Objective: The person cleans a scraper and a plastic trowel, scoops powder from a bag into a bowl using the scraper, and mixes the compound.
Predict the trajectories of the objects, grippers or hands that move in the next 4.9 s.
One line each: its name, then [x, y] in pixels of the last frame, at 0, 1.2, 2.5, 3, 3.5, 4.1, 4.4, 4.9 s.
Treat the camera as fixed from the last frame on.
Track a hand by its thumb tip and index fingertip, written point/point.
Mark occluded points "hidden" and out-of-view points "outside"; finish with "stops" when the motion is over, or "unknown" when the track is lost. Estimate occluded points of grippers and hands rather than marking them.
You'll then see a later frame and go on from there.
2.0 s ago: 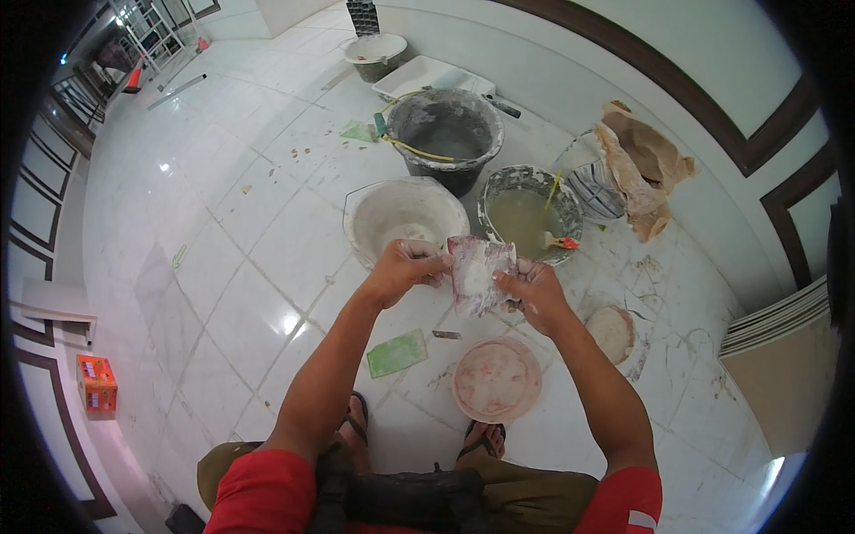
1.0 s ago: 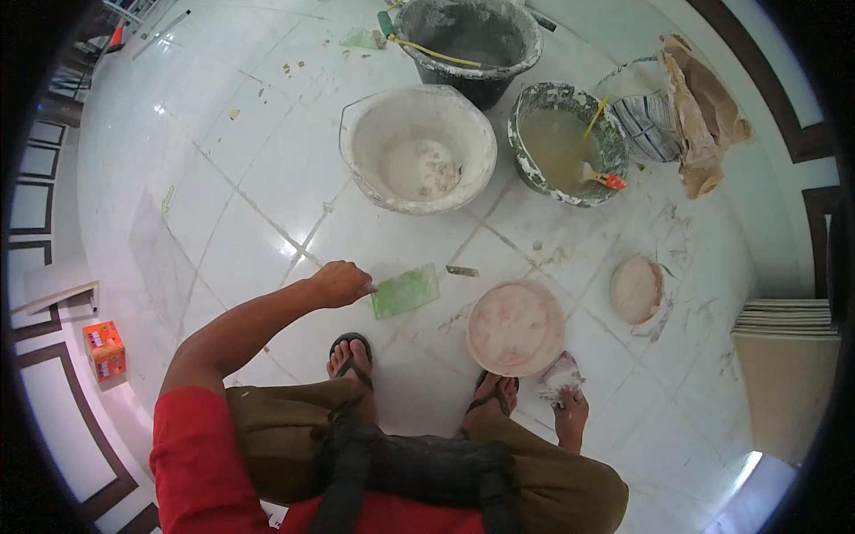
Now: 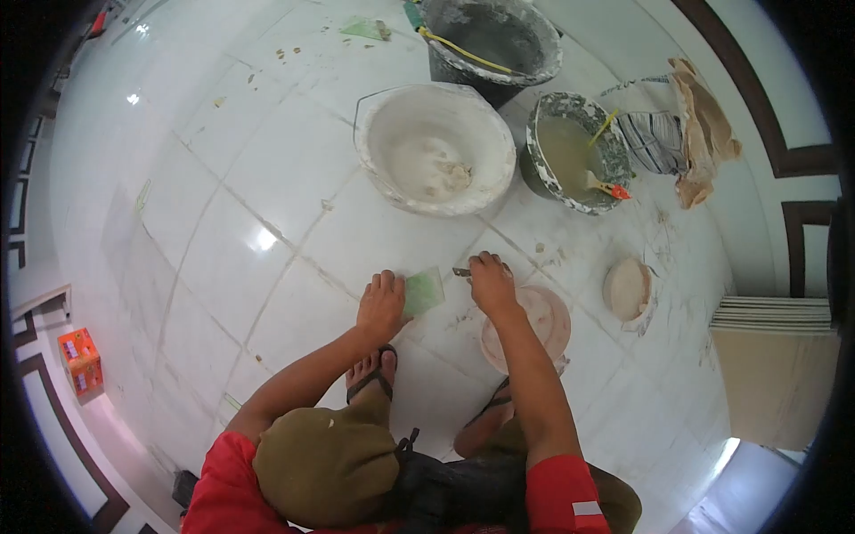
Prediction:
green plastic trowel: [412, 295] [400, 240] [386, 228] [392, 228] [393, 215] [407, 224] [401, 224] [389, 238]
small metal scraper blade: [466, 272] [443, 258] [437, 231] [435, 237] [434, 224] [457, 213] [452, 207] [432, 204]
left hand: [409, 318]/[401, 278] [393, 256]/[396, 232] [375, 261]/[379, 239] [383, 240]/[389, 227] [382, 224]/[387, 214] [401, 234]/[406, 223] [394, 236]/[397, 223] [384, 255]/[386, 234]
right hand: [473, 279]/[472, 271] [447, 262]/[447, 249] [444, 244]/[440, 243] [446, 245]/[447, 236] [444, 235]/[446, 228] [465, 223]/[466, 219] [462, 221]/[463, 214] [448, 214]/[446, 208]

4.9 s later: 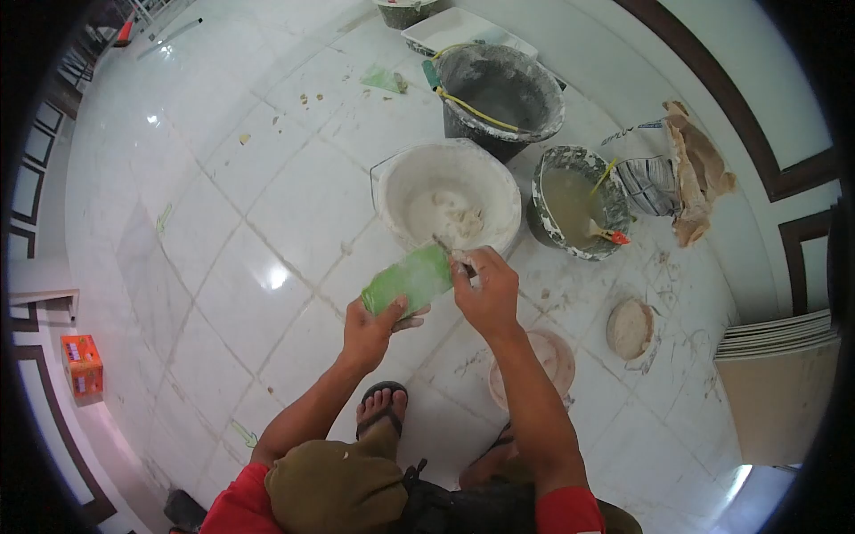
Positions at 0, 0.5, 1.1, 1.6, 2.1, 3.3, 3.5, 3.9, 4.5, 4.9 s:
green plastic trowel: [407, 283] [410, 286] [422, 284] [399, 265] [388, 277] [389, 297] [379, 287] [384, 291] [384, 292] [376, 286]
small metal scraper blade: [448, 254] [449, 246] [467, 269] [455, 273] [445, 281] [456, 286] [456, 290] [447, 297] [445, 302] [463, 266]
left hand: [403, 298]/[404, 280] [406, 304]/[405, 284] [410, 293]/[418, 289] [408, 268]/[412, 262] [401, 282]/[395, 264] [400, 304]/[393, 283] [388, 291]/[383, 276] [393, 296]/[390, 280] [392, 297]/[389, 281] [382, 288]/[380, 277]
right hand: [461, 263]/[459, 257] [458, 258]/[462, 254] [468, 284]/[469, 282] [456, 287]/[459, 283] [456, 295]/[457, 286] [459, 288]/[459, 281] [463, 292]/[463, 285] [448, 301]/[452, 292] [444, 305]/[445, 296] [464, 282]/[467, 281]

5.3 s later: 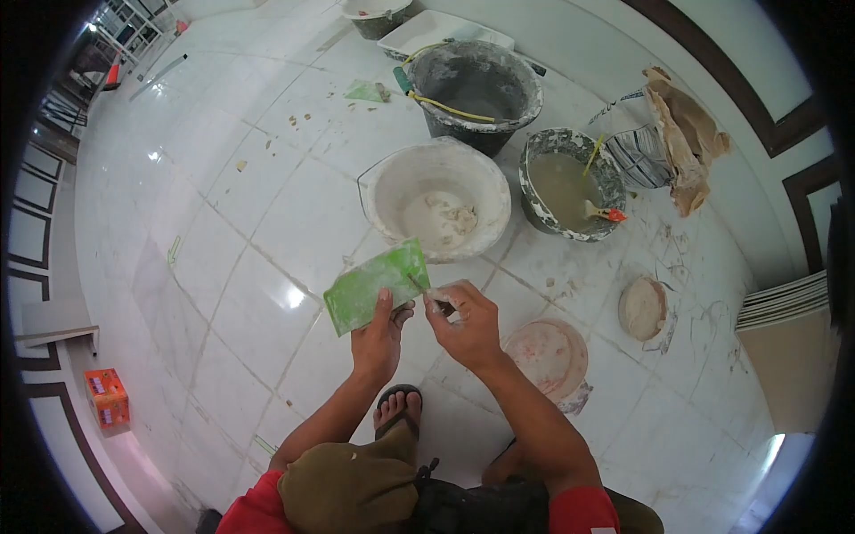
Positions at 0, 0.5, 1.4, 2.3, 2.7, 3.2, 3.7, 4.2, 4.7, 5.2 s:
green plastic trowel: [377, 287] [408, 319] [418, 305] [421, 313] [426, 325] [419, 326] [413, 326] [406, 330] [400, 329] [409, 337]
small metal scraper blade: [425, 294] [494, 248] [521, 275] [480, 278] [420, 312] [418, 331] [447, 298] [424, 318] stops
left hand: [383, 291]/[388, 281] [414, 320]/[414, 305] [421, 315]/[421, 301] [419, 323]/[424, 316] [423, 333]/[425, 315] [420, 342]/[419, 309] [410, 346]/[412, 311] [408, 333]/[407, 306] [385, 319]/[400, 309] [384, 304]/[411, 304]
right hand: [430, 301]/[433, 294] [497, 260]/[496, 257] [524, 282]/[526, 273] [475, 287]/[478, 287] [439, 324]/[434, 309] [434, 337]/[424, 327] [459, 307]/[459, 298] [432, 328]/[434, 317] stops

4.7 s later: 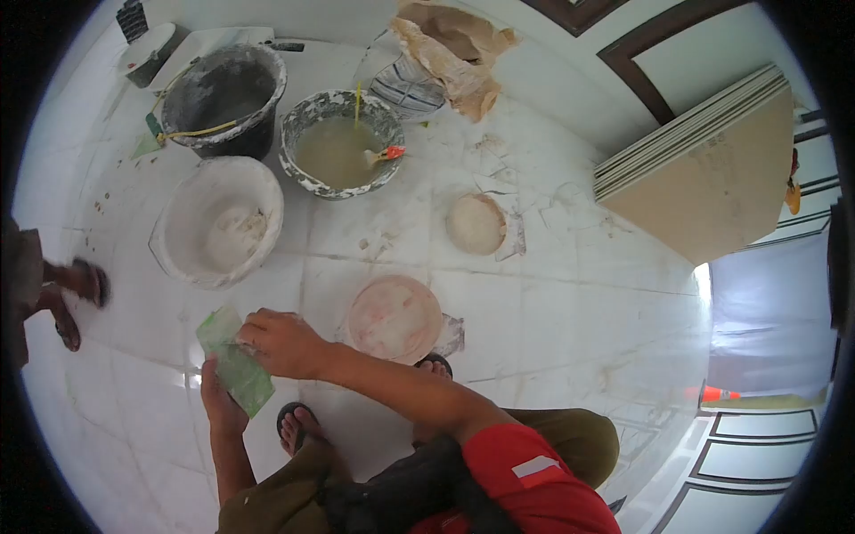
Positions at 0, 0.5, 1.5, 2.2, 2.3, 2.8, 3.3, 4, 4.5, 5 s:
left hand: [217, 359]/[227, 342] [207, 347]/[230, 333] [235, 351]/[236, 333] [228, 357]/[227, 338] [226, 357]/[220, 334] [232, 365]/[228, 343] [231, 365]/[223, 342] [233, 354]/[227, 332] [225, 356]/[224, 336] [228, 370]/[227, 351]
right hand: [253, 352]/[245, 339] [250, 348]/[241, 340] [243, 338]/[225, 329] [253, 335]/[237, 327] [251, 353]/[234, 348] [253, 335]/[242, 330] [249, 330]/[236, 325] [248, 330]/[234, 325] [256, 331]/[247, 329] [256, 347]/[244, 346]

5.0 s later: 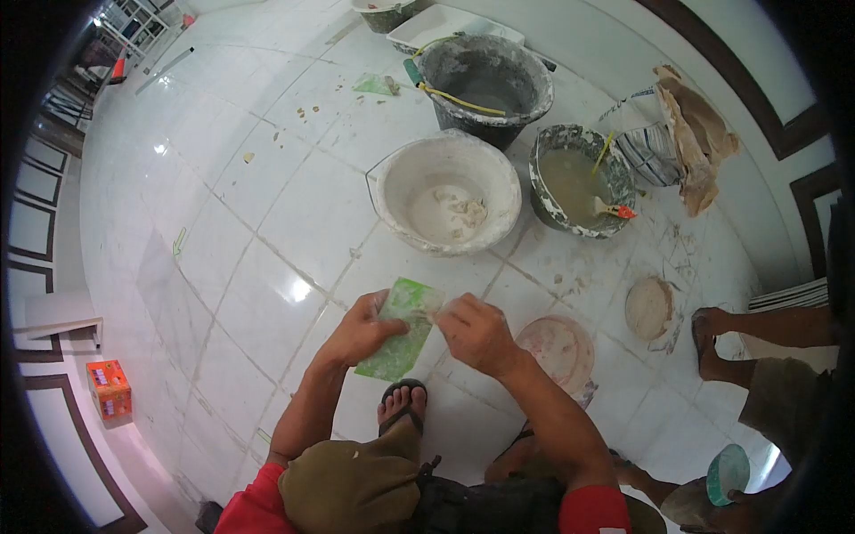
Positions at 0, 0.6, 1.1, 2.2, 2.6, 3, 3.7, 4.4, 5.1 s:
green plastic trowel: [399, 328] [403, 333] [401, 334] [408, 332] [409, 324] [420, 329] [421, 332] [403, 313] [667, 12]
small metal scraper blade: [427, 315] [426, 306] [433, 302] [445, 294] [436, 299] [424, 306] [457, 274] [507, 262] [758, 257]
left hand: [406, 329]/[411, 312] [407, 332]/[414, 313] [405, 330]/[412, 311] [412, 329]/[417, 309] [413, 318]/[415, 294] [425, 324]/[430, 303] [426, 329]/[431, 310] [409, 311]/[400, 282] outside
right hand: [447, 325]/[438, 318] [444, 318]/[435, 310] [451, 317]/[442, 306] [453, 306]/[449, 298] [450, 311]/[445, 299] [447, 310]/[439, 300] [462, 297]/[457, 283] [509, 273]/[510, 260] [760, 295]/[765, 259]

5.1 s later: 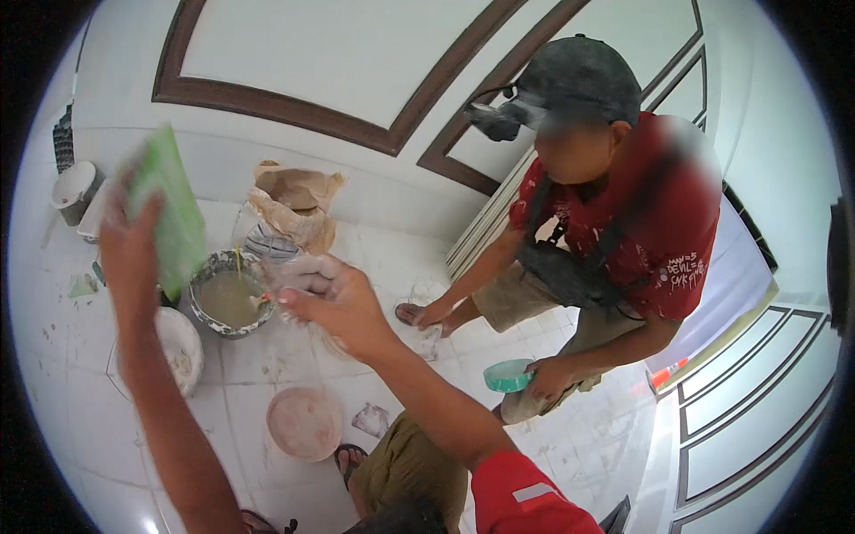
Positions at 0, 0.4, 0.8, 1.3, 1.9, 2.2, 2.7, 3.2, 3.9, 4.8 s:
green plastic trowel: [166, 214] [265, 432] [250, 421] [241, 426] stops
small metal scraper blade: [271, 283] [284, 332] [274, 337] [270, 337] [208, 326] [171, 328] [165, 335] [161, 335] [170, 333] [200, 305]
left hand: [154, 196]/[136, 165] [265, 424]/[250, 403] [249, 414]/[240, 409] [237, 420]/[226, 414] [186, 324]/[196, 315] [157, 330]/[164, 325] [157, 345]/[160, 345] [164, 340]/[170, 342] [162, 348]/[166, 354] [218, 365]/[221, 390]
right hand: [282, 299]/[284, 277] [289, 328]/[285, 321] [279, 333]/[273, 330] [275, 331]/[270, 327] [212, 320]/[211, 310] [173, 324]/[172, 313] [169, 332]/[168, 325] [167, 331]/[168, 324] [175, 333]/[174, 323] [206, 301]/[204, 290]

